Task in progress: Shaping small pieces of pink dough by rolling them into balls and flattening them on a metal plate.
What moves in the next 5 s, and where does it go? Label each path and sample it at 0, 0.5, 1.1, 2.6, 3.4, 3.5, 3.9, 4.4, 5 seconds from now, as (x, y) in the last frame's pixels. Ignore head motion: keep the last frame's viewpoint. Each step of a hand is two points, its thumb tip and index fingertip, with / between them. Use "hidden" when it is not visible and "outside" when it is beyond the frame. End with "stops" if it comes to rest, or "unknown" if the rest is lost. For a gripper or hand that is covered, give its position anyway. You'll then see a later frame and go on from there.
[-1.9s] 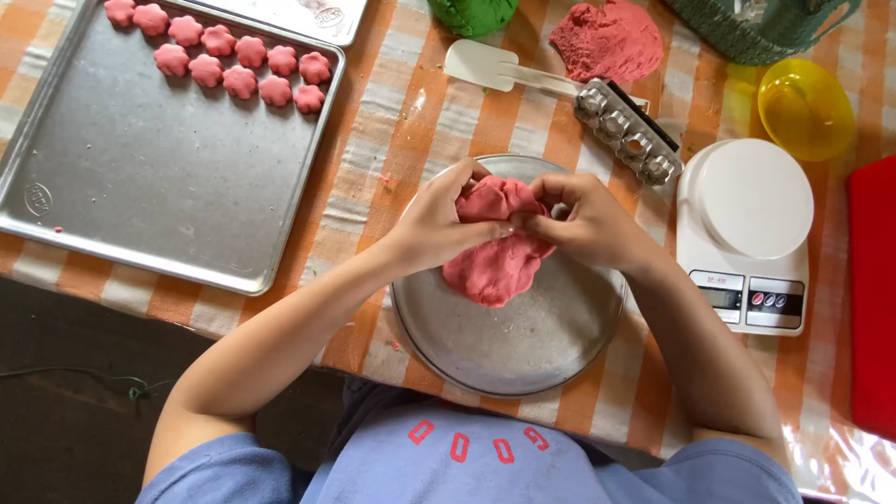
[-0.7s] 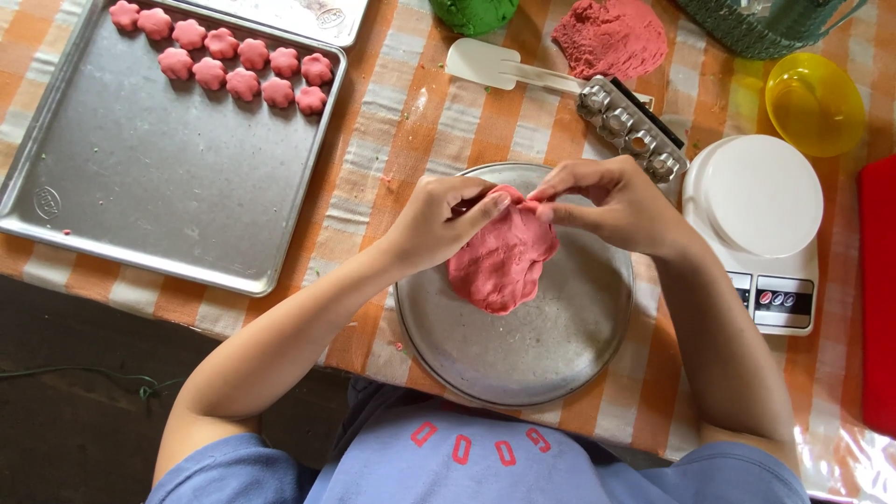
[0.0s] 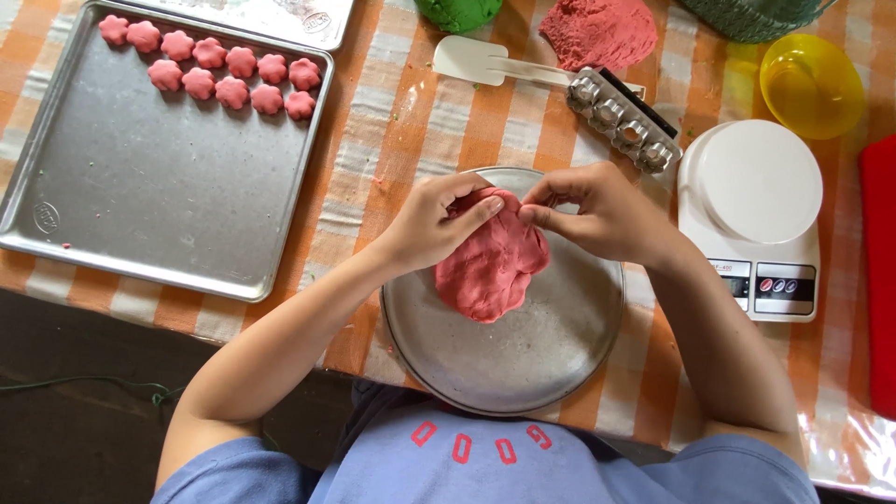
pink dough piece: (491, 256) (494, 251) (494, 254) (527, 296) (527, 298) (526, 299) (525, 301) (529, 294) (539, 276)
round metal plate: (503, 291) (503, 291) (503, 291) (503, 291) (503, 291) (503, 291) (503, 291) (503, 291) (537, 280)
left hand: (501, 194)/(500, 203) (494, 193)/(495, 198) (499, 199)/(499, 201) (519, 264)/(523, 252) (528, 260)/(529, 224) (527, 259)/(528, 237) (535, 266)/(542, 247) (526, 249)/(502, 203) (516, 309)/(499, 297)
right hand: (520, 217)/(515, 219) (531, 217)/(520, 215) (544, 238)/(531, 236) (554, 258)/(543, 254) (550, 270)/(531, 254) (570, 267)/(554, 248) (545, 257)/(541, 247) (533, 261)/(533, 244) (564, 312)/(555, 284)

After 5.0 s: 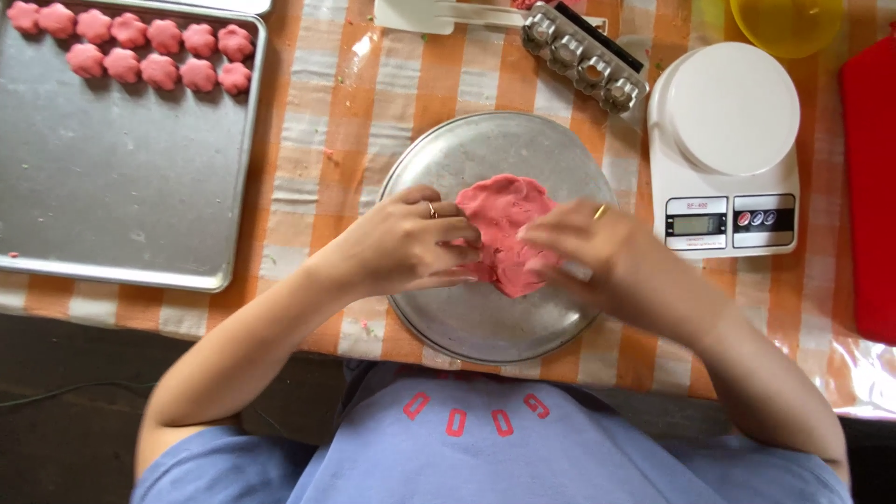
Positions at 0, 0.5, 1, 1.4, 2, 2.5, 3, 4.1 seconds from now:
left hand: (483, 270)/(465, 260) (471, 272)/(468, 263) (480, 261)/(474, 273) (488, 338)/(493, 273) (489, 329)/(467, 228) (507, 352)/(497, 268) (502, 297)/(499, 280) (485, 288)/(501, 266)
right hand: (533, 269)/(521, 241) (503, 304)/(502, 272) (477, 345)/(490, 271) (496, 380)/(495, 302) (507, 343)/(547, 252) (520, 322)/(524, 276) (520, 296)/(518, 283) (516, 268)/(514, 254)

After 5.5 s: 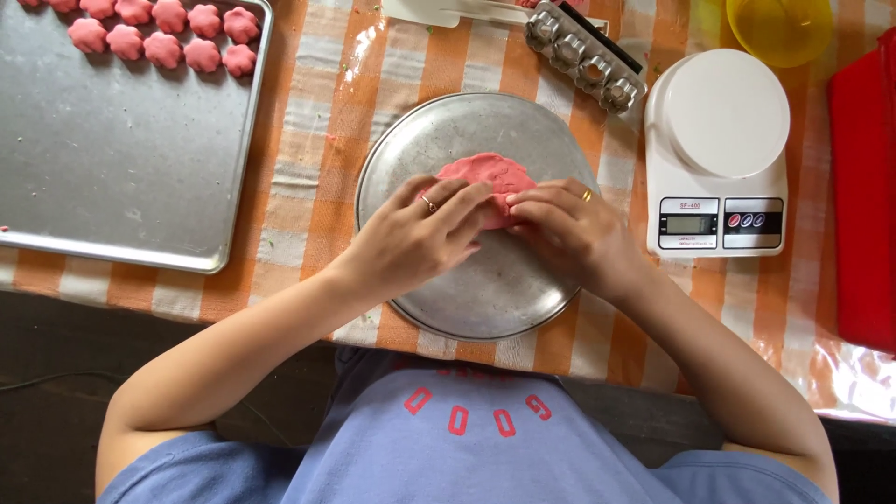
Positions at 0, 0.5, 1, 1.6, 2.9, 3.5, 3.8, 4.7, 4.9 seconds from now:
pink dough piece: (484, 192) (484, 188) (480, 182) (478, 176) (520, 186) (512, 195) (523, 194) (498, 183) (494, 179)
left hand: (477, 234)/(483, 210) (484, 221)/(486, 200) (470, 201)/(466, 171) (477, 185)/(473, 169) (489, 199)/(517, 137) (493, 207)/(489, 194) (508, 208)/(512, 174) (513, 249)/(501, 229) (510, 236)/(502, 224)
right hand: (510, 221)/(507, 213) (509, 217)/(503, 193) (488, 218)/(490, 178) (492, 195)/(491, 160) (537, 146)/(511, 126) (513, 213)/(518, 184) (530, 221)/(534, 178) (519, 244)/(525, 241) (527, 245)/(517, 240)

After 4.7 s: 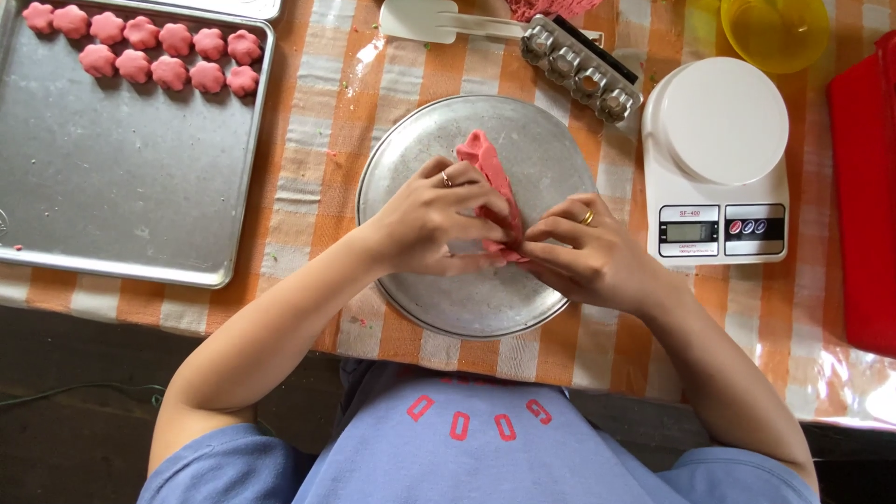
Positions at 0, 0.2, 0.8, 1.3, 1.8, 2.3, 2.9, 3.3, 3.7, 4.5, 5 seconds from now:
pink dough piece: (496, 196) (493, 192) (492, 205) (493, 206) (492, 202) (506, 198) (492, 203) (497, 207) (490, 214) (494, 219) (478, 239)
round metal plate: (477, 217) (477, 217) (477, 217) (477, 217) (477, 217) (477, 217) (477, 217) (477, 217) (477, 217) (478, 232) (471, 246)
left hand: (512, 261)/(500, 241) (509, 248)/(501, 237) (495, 268)/(503, 152) (496, 246)/(506, 159) (507, 237)/(484, 112) (482, 172)/(483, 172) (501, 184)/(488, 135) (484, 176)/(488, 139) (493, 179)/(485, 142) (465, 167)/(468, 157) (458, 179)/(464, 181)
right hand: (518, 256)/(524, 253) (526, 256)/(516, 252) (494, 257)/(518, 184) (502, 251)/(521, 183) (506, 247)/(515, 186) (528, 178)/(514, 169) (508, 166)/(491, 126) (511, 163)/(502, 148) (497, 167)/(488, 151) (508, 196)/(483, 155) (498, 206)/(489, 190)

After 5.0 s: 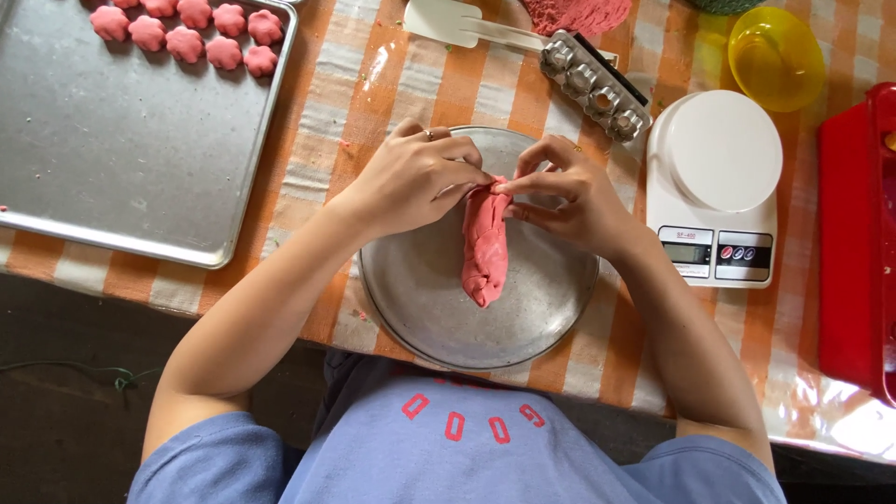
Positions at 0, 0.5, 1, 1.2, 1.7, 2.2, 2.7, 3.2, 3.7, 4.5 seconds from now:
pink dough piece: (486, 241) (486, 239) (488, 228) (488, 215) (504, 185) (494, 209) (494, 211) (497, 207) (492, 204) (495, 196)
round metal plate: (479, 248) (482, 245) (482, 245) (485, 236) (500, 209) (486, 236) stops
left hand: (473, 181)/(478, 183) (483, 247)/(478, 215) (497, 282)/(496, 238) (491, 263)/(486, 221) (491, 265)/(507, 197) (498, 258)/(495, 223) (504, 254)/(479, 220) (508, 253)/(502, 229) (499, 232)/(482, 210) (493, 219)/(488, 184)
right hand: (508, 211)/(502, 194) (474, 291)/(488, 253) (497, 250)/(509, 214) (496, 307)/(499, 259) (496, 236)/(510, 209) (498, 249)/(502, 208) (497, 255)/(498, 223) (499, 246)/(516, 228) (493, 242)/(502, 214) (486, 224)/(498, 180)

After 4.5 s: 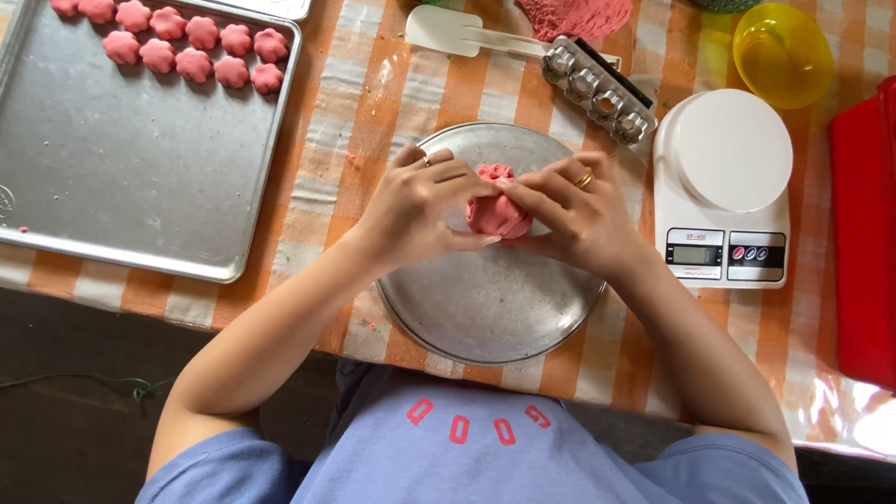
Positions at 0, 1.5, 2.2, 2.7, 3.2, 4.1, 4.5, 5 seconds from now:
pink dough piece: (498, 206) (492, 170) (505, 210) (501, 213) (500, 220) (493, 238) (494, 226) (491, 255)
round metal plate: (491, 244) (486, 272) stops
left hand: (498, 229)/(491, 194) (496, 190)/(489, 133) (499, 238)/(497, 183) (496, 221)/(490, 186) (494, 255)/(504, 184) (509, 281)/(505, 205) (504, 264)/(514, 188) (499, 288)/(506, 221)
right hand: (491, 234)/(501, 190) (500, 248)/(530, 123) (500, 246)/(504, 170) (498, 222)/(501, 189) (519, 250)/(512, 168) (490, 244)/(490, 216) (510, 265)/(517, 199) (511, 266)/(511, 228)

